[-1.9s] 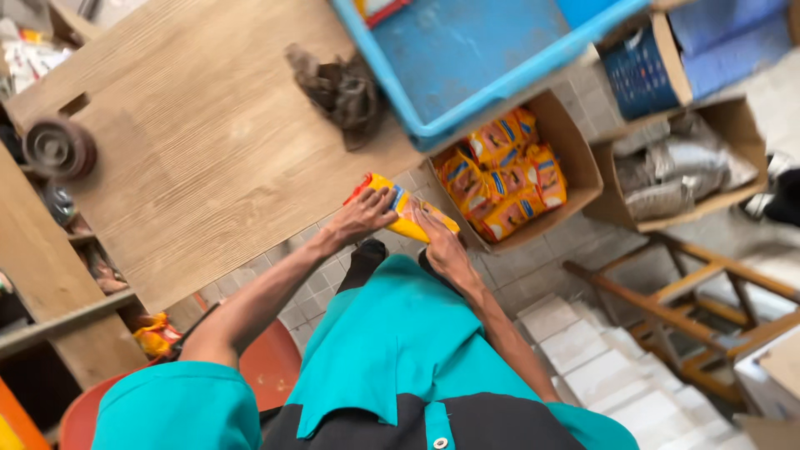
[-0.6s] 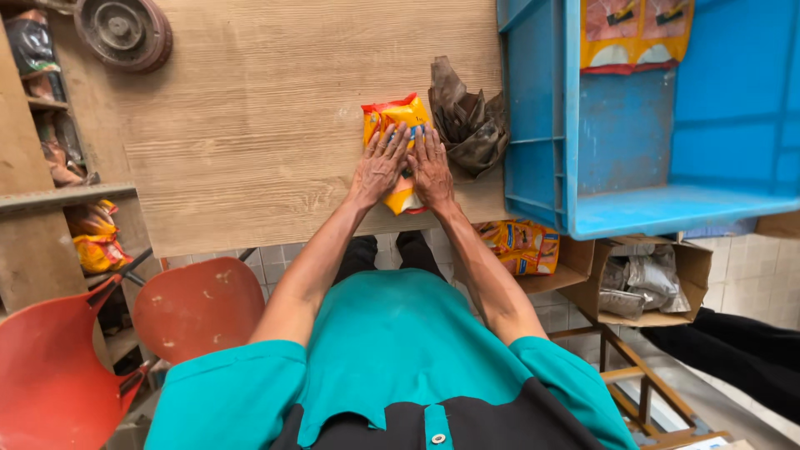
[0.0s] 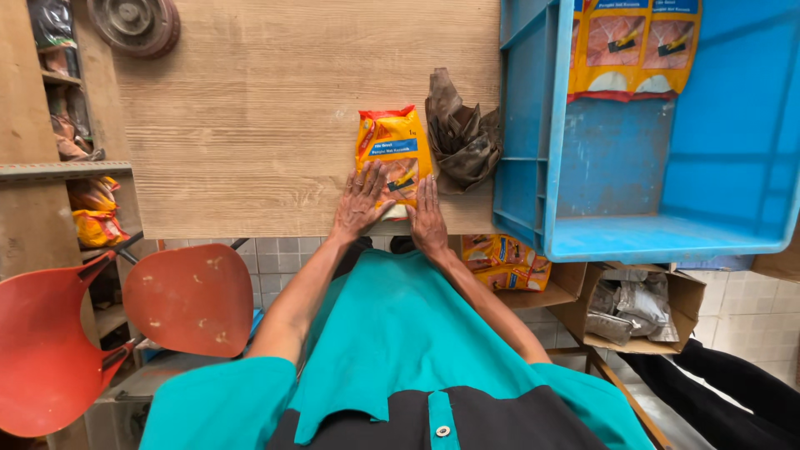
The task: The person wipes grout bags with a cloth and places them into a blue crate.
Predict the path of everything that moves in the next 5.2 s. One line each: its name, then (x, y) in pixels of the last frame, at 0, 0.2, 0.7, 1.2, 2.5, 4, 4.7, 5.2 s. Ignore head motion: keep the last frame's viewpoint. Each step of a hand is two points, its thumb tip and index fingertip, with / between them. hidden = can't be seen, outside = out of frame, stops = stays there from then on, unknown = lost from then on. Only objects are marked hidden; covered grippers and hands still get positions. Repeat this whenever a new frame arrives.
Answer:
yellow grout bag: (392, 160) (392, 159) (387, 150) (378, 150) (383, 152) (385, 148) (374, 148) (396, 135)
dirty brown cloth: (461, 135) (461, 135) (423, 164) (404, 116) (392, 93) (404, 94) (402, 131) (378, 171)
left hand: (403, 205)/(393, 168) (400, 200)/(390, 163) (394, 201)/(391, 168) (399, 201)/(389, 164) (399, 197)/(389, 159) (400, 195)/(390, 159) (367, 153)/(373, 120) (361, 144)/(370, 115)
right hand: (403, 208)/(420, 181) (439, 181)/(452, 154) (400, 192)/(412, 172) (367, 109)/(379, 78) (358, 108)/(367, 82) (401, 134)/(398, 96) (377, 155)/(389, 122) (367, 206)/(356, 184)

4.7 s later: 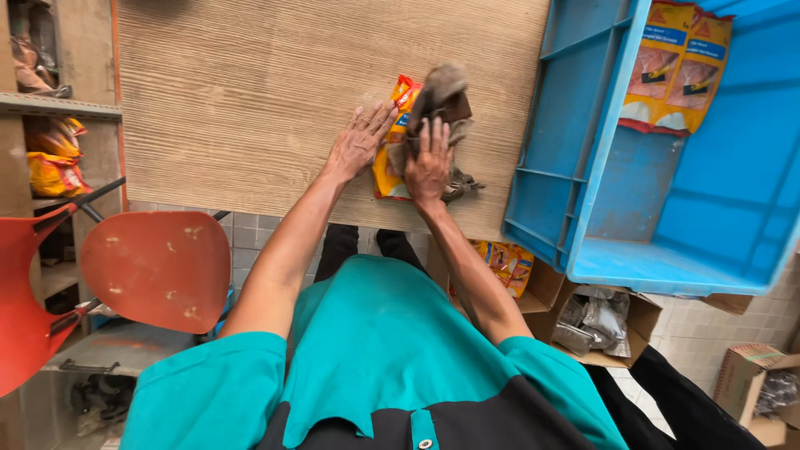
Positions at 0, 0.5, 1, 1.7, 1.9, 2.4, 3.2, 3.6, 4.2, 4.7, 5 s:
yellow grout bag: (402, 140) (425, 131) (410, 139) (420, 140) (429, 143) (420, 142) (402, 135) (398, 130) (425, 134) (428, 138) (429, 131)
dirty brown cloth: (440, 129) (410, 166) (441, 137) (507, 162) (507, 162) (507, 162) (443, 118) (439, 127) (398, 115) (396, 111) (391, 131)
left hand: (393, 144)/(407, 111) (387, 133)/(402, 105) (397, 143)/(397, 110) (422, 168)/(405, 122) (430, 164)/(417, 125) (412, 139)/(396, 107) (411, 178)/(396, 136) (406, 181)/(397, 133) (407, 178)/(395, 155) (410, 178)/(398, 152) (404, 170)/(397, 148)
right hand: (404, 147)/(425, 117) (386, 199)/(380, 175) (425, 180)/(423, 153) (413, 142)/(435, 152) (432, 149)/(442, 147) (418, 161)/(446, 125) (403, 125)/(429, 91) (402, 135)/(422, 107) (366, 123)/(374, 86) (360, 118)/(379, 95) (395, 158)/(375, 127)

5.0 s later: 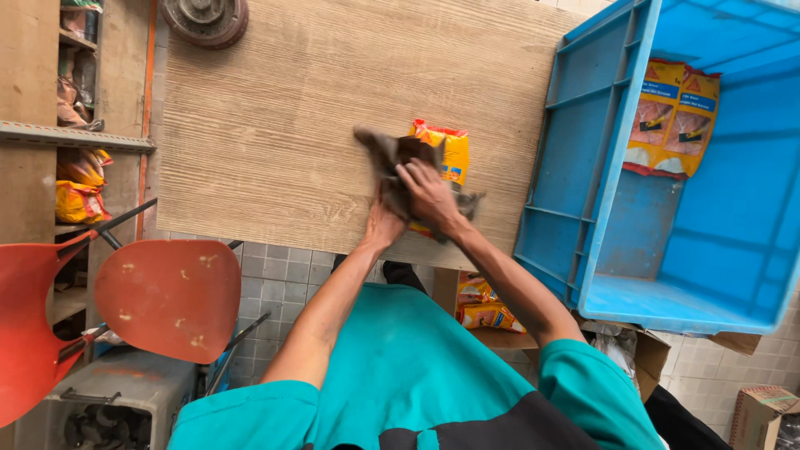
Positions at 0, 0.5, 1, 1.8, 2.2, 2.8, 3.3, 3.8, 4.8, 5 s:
yellow grout bag: (442, 171) (425, 179) (433, 175) (428, 180) (433, 179) (423, 176) (428, 177) (428, 177) (435, 177) (453, 165)
dirty brown cloth: (410, 172) (466, 183) (453, 200) (479, 197) (484, 184) (466, 193) (508, 192) stops
left hand: (418, 207)/(412, 186) (430, 215)/(413, 172) (435, 156)/(454, 137) (442, 159)/(453, 129) (435, 195)/(441, 157) (421, 230)/(415, 189) (404, 152)/(405, 143) (420, 168)/(414, 170) (415, 170)/(406, 192) (444, 155)/(437, 155)
right hand: (411, 196)/(393, 167) (441, 201)/(445, 189) (417, 222)/(410, 196) (458, 206)/(452, 177) (459, 189)/(462, 158) (441, 209)/(433, 184) (444, 172)/(462, 158) (430, 187)/(439, 187) (430, 209)/(435, 206) (437, 213)/(445, 209)

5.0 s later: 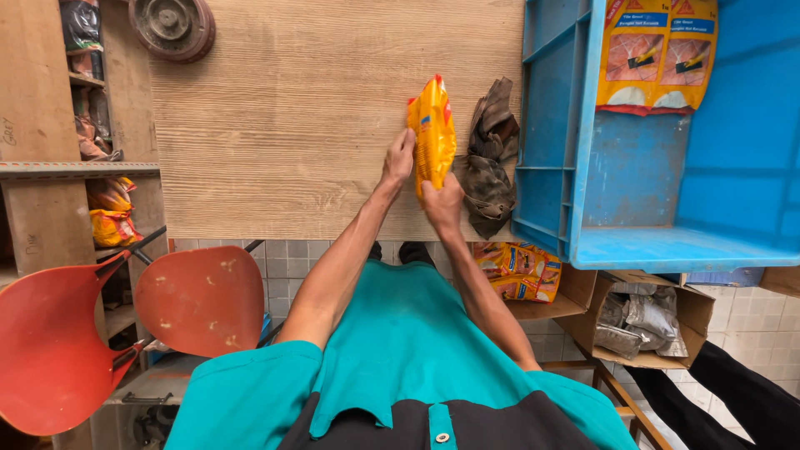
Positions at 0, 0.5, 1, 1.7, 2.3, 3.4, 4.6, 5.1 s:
yellow grout bag: (432, 138) (403, 158) (409, 156) (407, 148) (407, 155) (408, 145) stops
left hand: (419, 128)/(417, 130) (389, 144)/(380, 143) (402, 112)/(400, 117) (391, 137)/(383, 150) (406, 173)/(387, 181) (403, 190)/(393, 185) (395, 194)/(392, 194) (407, 189)/(398, 179)
right hand: (425, 187)/(433, 182) (413, 177)/(439, 149) (411, 119)/(421, 122) (413, 149)/(431, 162) (408, 193)/(428, 193) (422, 191)/(424, 185) (424, 195)/(426, 186) (418, 205)/(422, 201)

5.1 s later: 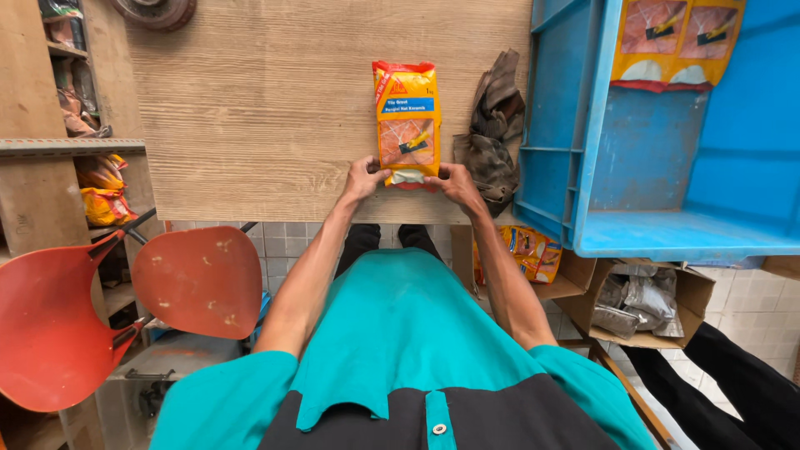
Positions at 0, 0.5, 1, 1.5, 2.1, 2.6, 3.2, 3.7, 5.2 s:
dirty brown cloth: (492, 135) (492, 135) (489, 120) (442, 114) (431, 97) (447, 126) (454, 181) (492, 149) (492, 149)
left hand: (406, 169)/(397, 158) (389, 78)/(382, 86) (369, 62)/(367, 80) (405, 131)/(390, 97) (403, 132)/(390, 102) (386, 131)/(372, 100) (381, 127)/(380, 94) (379, 115)/(378, 108) (383, 83)/(399, 49)
right hand: (417, 186)/(421, 181) (422, 108)/(439, 115) (462, 102)/(494, 78) (394, 100)/(392, 74) (372, 98)/(374, 77) (394, 130)/(397, 104) (402, 201)/(384, 187) (427, 122)/(440, 110) (398, 158)/(424, 169)

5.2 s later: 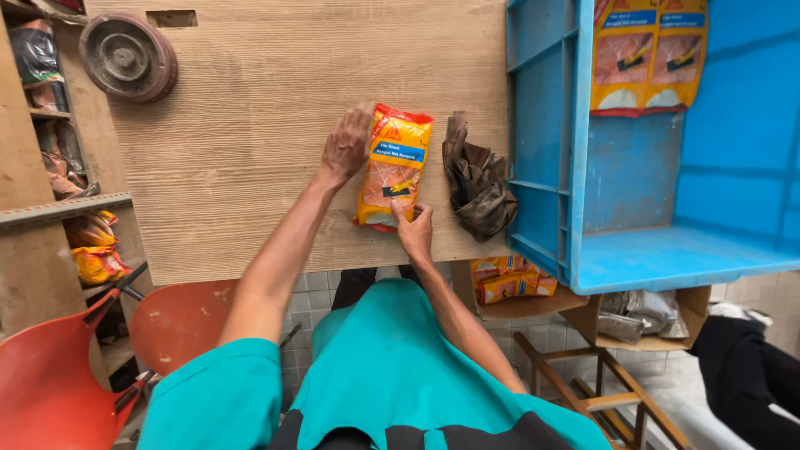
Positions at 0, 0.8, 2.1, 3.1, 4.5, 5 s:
yellow grout bag: (394, 167) (414, 186) (701, 159) (678, 173) hidden hidden
left hand: (369, 134)/(382, 103) (401, 162)/(424, 147) (723, 137)/(767, 162) (667, 185)/(716, 154) (581, 374)/(617, 374) (515, 283)/(530, 287)
right hand: (390, 205)/(417, 211) (399, 219)/(413, 187) (650, 216)/(661, 196) (647, 195)/(690, 190) (589, 388)/(605, 383) (503, 312)/(509, 312)

